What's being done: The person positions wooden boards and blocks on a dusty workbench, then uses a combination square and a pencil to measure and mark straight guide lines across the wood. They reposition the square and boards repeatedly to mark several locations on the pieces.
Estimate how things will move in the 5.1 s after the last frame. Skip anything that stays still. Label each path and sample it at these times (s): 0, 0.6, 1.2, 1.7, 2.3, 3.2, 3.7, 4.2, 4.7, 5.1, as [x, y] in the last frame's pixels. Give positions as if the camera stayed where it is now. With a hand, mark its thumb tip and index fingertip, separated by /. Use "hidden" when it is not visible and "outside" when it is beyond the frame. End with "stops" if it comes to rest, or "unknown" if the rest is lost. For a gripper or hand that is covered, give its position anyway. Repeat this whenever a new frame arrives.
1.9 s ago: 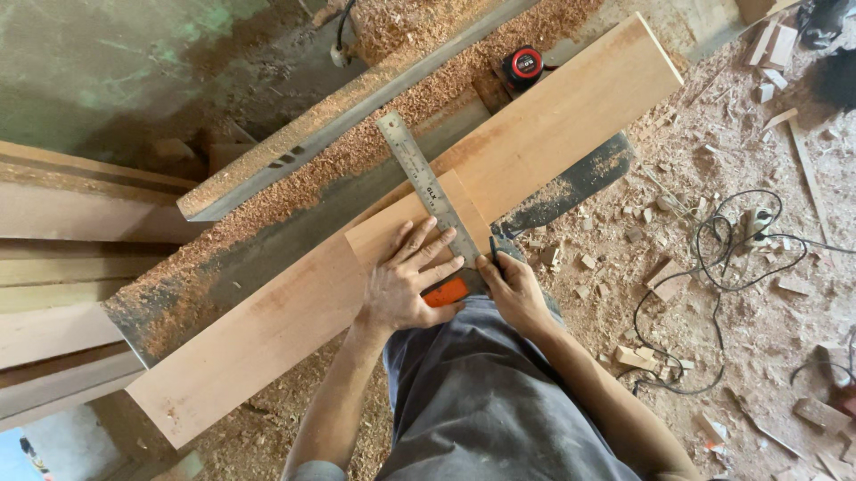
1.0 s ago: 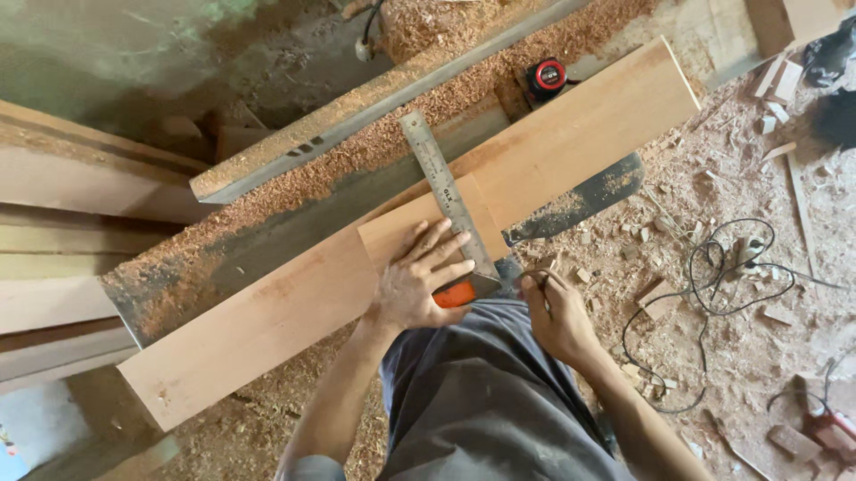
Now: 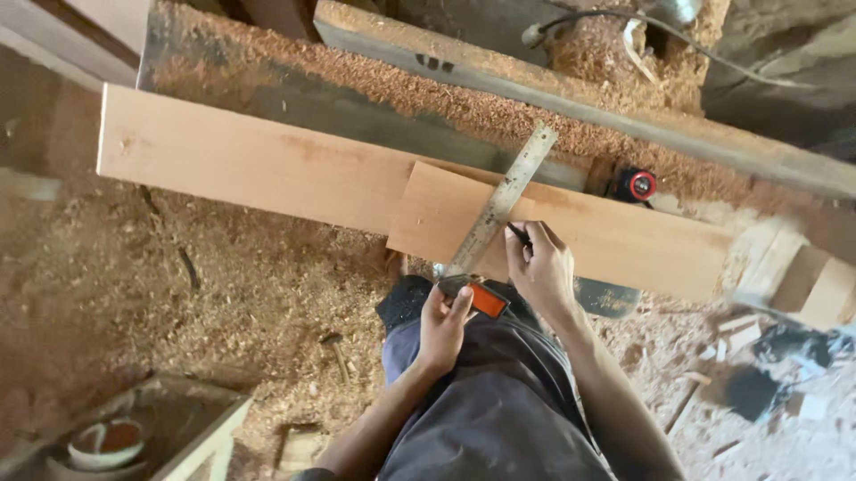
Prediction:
steel try square with orange handle: [494, 218] [465, 204] [463, 204] [463, 208] [466, 189] [458, 198] [457, 199] [457, 187] [455, 184] [454, 199]
black pencil: [519, 235] [510, 235] [507, 235] [486, 209] [488, 209] [492, 210] [487, 215] [436, 205] [429, 228] [492, 175]
left hand: [465, 291]/[468, 281] [463, 271]/[459, 260] [461, 273]/[459, 262] [464, 269]/[461, 259] [468, 269]/[456, 261] [457, 264]/[451, 255] [458, 264]/[456, 256] [455, 259]/[452, 253] stops
right hand: [510, 231]/[514, 230] [503, 237]/[508, 225] [503, 239]/[508, 224] [477, 211]/[474, 217] [426, 257]/[421, 250] [495, 184]/[479, 208] [491, 188]/[476, 210] [415, 211]/[423, 211] [405, 230]/[418, 232] [476, 172]/[483, 172]

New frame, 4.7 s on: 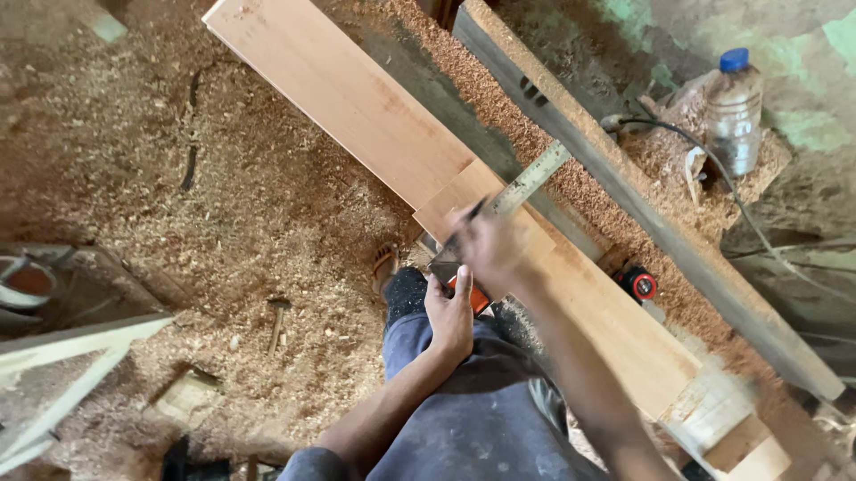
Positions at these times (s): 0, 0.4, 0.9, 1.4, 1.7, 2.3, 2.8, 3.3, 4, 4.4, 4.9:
steel try square with orange handle: [498, 206] [491, 217] [627, 323] [655, 381] [616, 334] [513, 252] [414, 200] [417, 199] [444, 189] [503, 204] [572, 215]
black pencil: [465, 223] [547, 204] hidden hidden hidden [476, 333] [541, 277] [563, 269] [559, 283] [558, 291] [568, 302]
short rectangular wooden block: [468, 214] [468, 214] [490, 235] [490, 221] [496, 238] [496, 238] [496, 238] [496, 228] [531, 220] [520, 236] [526, 238]
left hand: [465, 266]/[460, 262] [466, 270]/[465, 260] [453, 259]/[505, 232] [465, 227]/[452, 212] [465, 276]/[458, 303] [454, 320]/[471, 313] [391, 277]/[396, 267] [401, 283]/[405, 273] [404, 267]/[411, 253] [435, 241]/[447, 232] [519, 237]/[511, 246]
right hand: [447, 212]/[452, 223] [535, 193]/[539, 198] [572, 369]/[592, 376] [596, 403]/[595, 412] [560, 373]/[569, 379] [478, 318]/[480, 308] [506, 306]/[550, 238] [509, 290]/[541, 226] [585, 268]/[531, 252] [544, 279]/[540, 265] [544, 282]/[544, 260]

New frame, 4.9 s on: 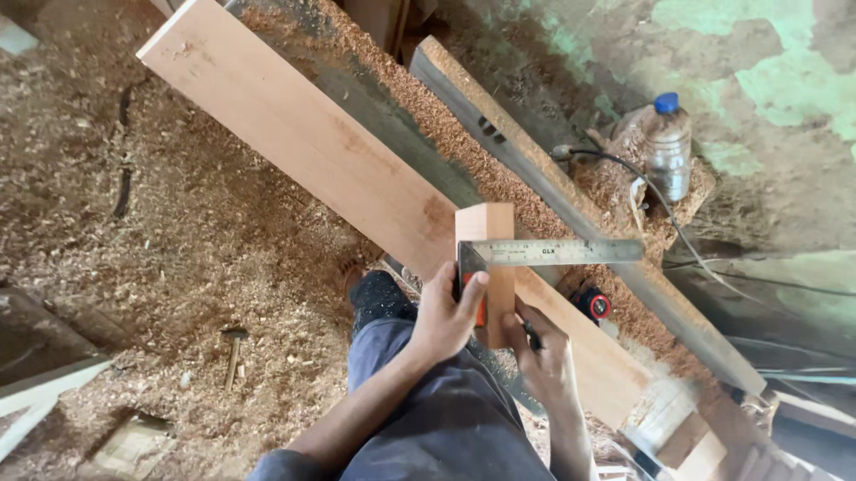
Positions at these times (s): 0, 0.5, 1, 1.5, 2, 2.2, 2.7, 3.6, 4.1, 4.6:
steel try square with orange handle: [530, 253] [529, 249] [532, 249] [534, 250] [532, 250] [534, 250] [533, 245] [510, 248] [494, 297] [526, 284]
black pencil: [530, 334] [535, 344] [536, 348] [586, 302] [596, 241] [547, 297] [511, 294] [535, 228] [615, 347] [459, 375]
short rectangular wooden block: [488, 274] [492, 276] [491, 275] [491, 269] [490, 271] [490, 270] [489, 270] [491, 273] [505, 268] [510, 288]
left hand: [481, 276]/[474, 282] [487, 276]/[482, 283] [489, 277]/[485, 288] [492, 275]/[479, 290] [490, 276]/[477, 291] [489, 274]/[477, 287] [488, 275]/[485, 285] [487, 270]/[473, 283] [507, 313]/[497, 298] [466, 340]/[482, 325]
right hand: [507, 316]/[506, 294] [510, 331]/[515, 310] [510, 335]/[514, 314] [579, 292]/[575, 305] [587, 231]/[580, 244] [530, 285]/[530, 296] [500, 292]/[515, 292] [531, 216]/[521, 221] [606, 324]/[592, 331] [452, 354]/[444, 340]

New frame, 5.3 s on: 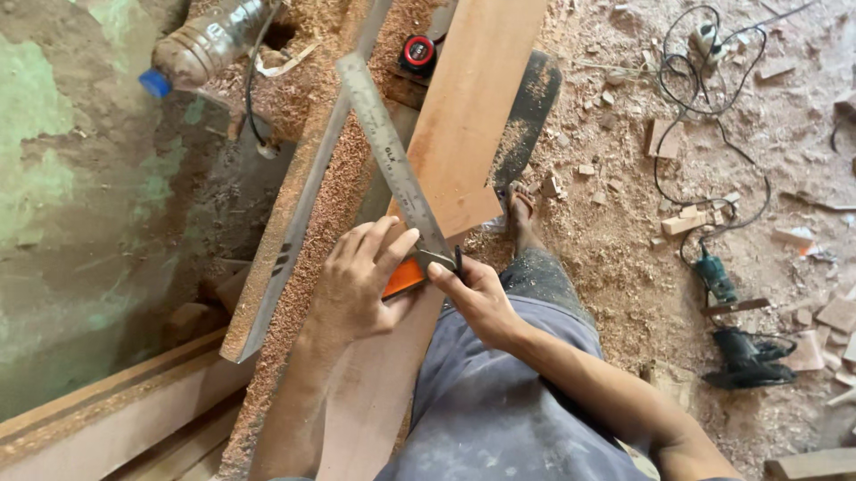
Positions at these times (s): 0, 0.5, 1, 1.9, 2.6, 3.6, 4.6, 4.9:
steel try square with orange handle: [405, 190] [397, 195] [399, 193] [399, 190] [399, 188] [402, 183] [406, 192] [518, 150]
black pencil: [459, 261] [461, 257] [465, 251] [466, 248] [507, 260] [475, 238] [481, 253] [601, 223]
short rectangular wooden block: [435, 224] [434, 216] [435, 216] [436, 215] [436, 211] [435, 213] [441, 218] [449, 235]
left hand: [417, 289]/[414, 228] [433, 297]/[420, 241] [436, 296]/[423, 242] [437, 293]/[425, 239] [431, 288]/[424, 237] [438, 284]/[429, 234] [446, 297]/[423, 241] [450, 296]/[435, 266]
right hand: [435, 272]/[427, 277] [434, 268]/[426, 263] [437, 263]/[426, 262] [438, 261]/[429, 264] [486, 246]/[484, 245] [446, 246]/[438, 261] [454, 262]/[454, 266] [565, 227]/[560, 226]

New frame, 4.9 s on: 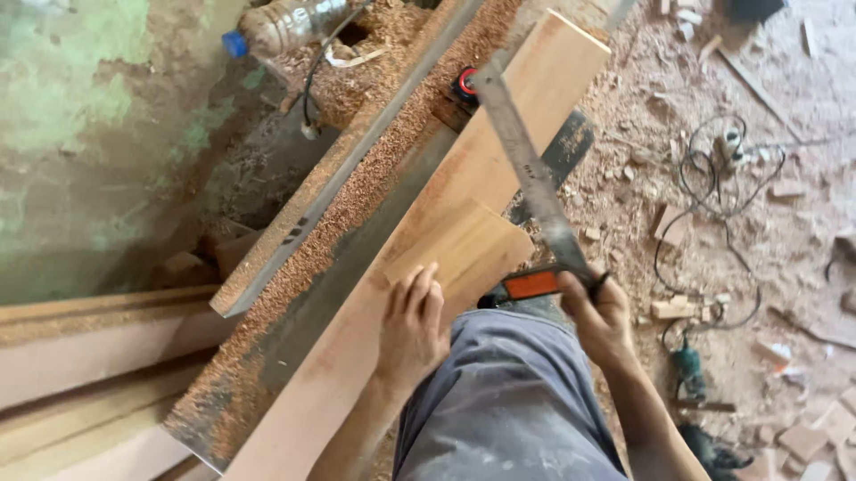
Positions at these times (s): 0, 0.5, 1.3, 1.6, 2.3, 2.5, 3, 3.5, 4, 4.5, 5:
steel try square with orange handle: [540, 198] [512, 206] [426, 238] [429, 238] [430, 237] [430, 237] [430, 233] [425, 228] [450, 283] [419, 270] [426, 260]
black pencil: [599, 283] [584, 265] [490, 273] [492, 269] [493, 269] [494, 270] [485, 209] [530, 267] [500, 316] [484, 294] [508, 281]
short rectangular wooden block: [457, 257] [437, 249] [435, 246] [438, 245] [438, 245] [438, 244] [433, 242] stops
left hand: [443, 313]/[438, 281] [455, 306]/[405, 251] [469, 311]/[458, 252] [473, 309]/[461, 269] [477, 311]/[463, 268] [478, 309]/[462, 268] [473, 313]/[463, 257] [483, 309]/[462, 256] [477, 332]/[455, 319] [462, 321]/[453, 320] [490, 314]/[480, 309]
right hand: [566, 278]/[561, 277] [557, 272]/[550, 275] [471, 282]/[471, 293] [471, 281]/[471, 289] [471, 280]/[467, 288] [472, 281]/[469, 290] [478, 212]/[469, 210] [512, 265]/[520, 273] [495, 330]/[484, 316] [480, 300]/[476, 300] [497, 296]/[493, 298]

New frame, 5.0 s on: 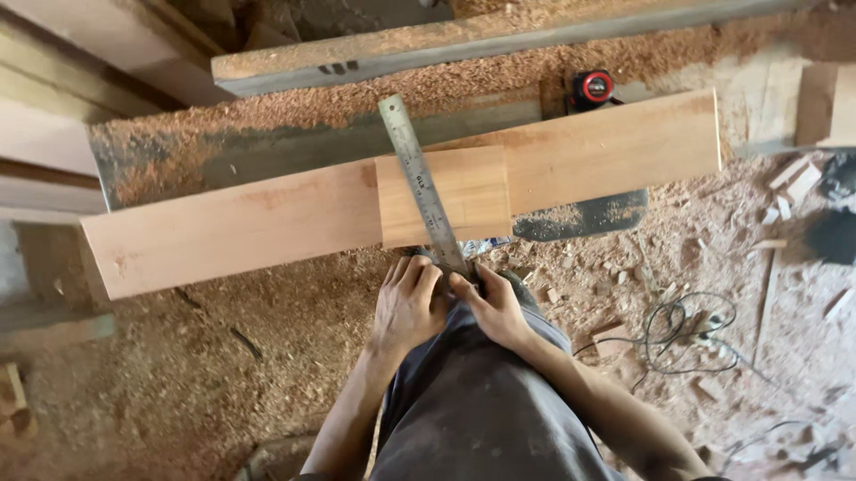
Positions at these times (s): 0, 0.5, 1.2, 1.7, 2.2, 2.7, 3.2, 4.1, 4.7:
steel try square with orange handle: [429, 203] [442, 182] [445, 183] [444, 175] [402, 191] [442, 185] [409, 177] stops
black pencil: [476, 278] [467, 258] [526, 253] [491, 269] [551, 234] [459, 185] [456, 173] [449, 167] [375, 107]
short rectangular wooden block: [443, 196] [446, 195] [446, 196] [442, 197] [430, 195] [430, 195] [420, 203] [414, 209] [421, 202]
left hand: [439, 290]/[436, 279] [424, 275]/[444, 229] [423, 273]/[443, 237] [422, 275]/[444, 237] [389, 279]/[384, 269] [451, 254]/[455, 256] [440, 234]/[438, 231] stops
right hand: [458, 282]/[452, 280] [446, 257]/[436, 262] [524, 231]/[502, 240] [475, 255]/[481, 251] [539, 220]/[528, 233] [450, 191]/[463, 182] [446, 190]/[461, 177] [437, 183]/[455, 174] [362, 129]/[387, 128]

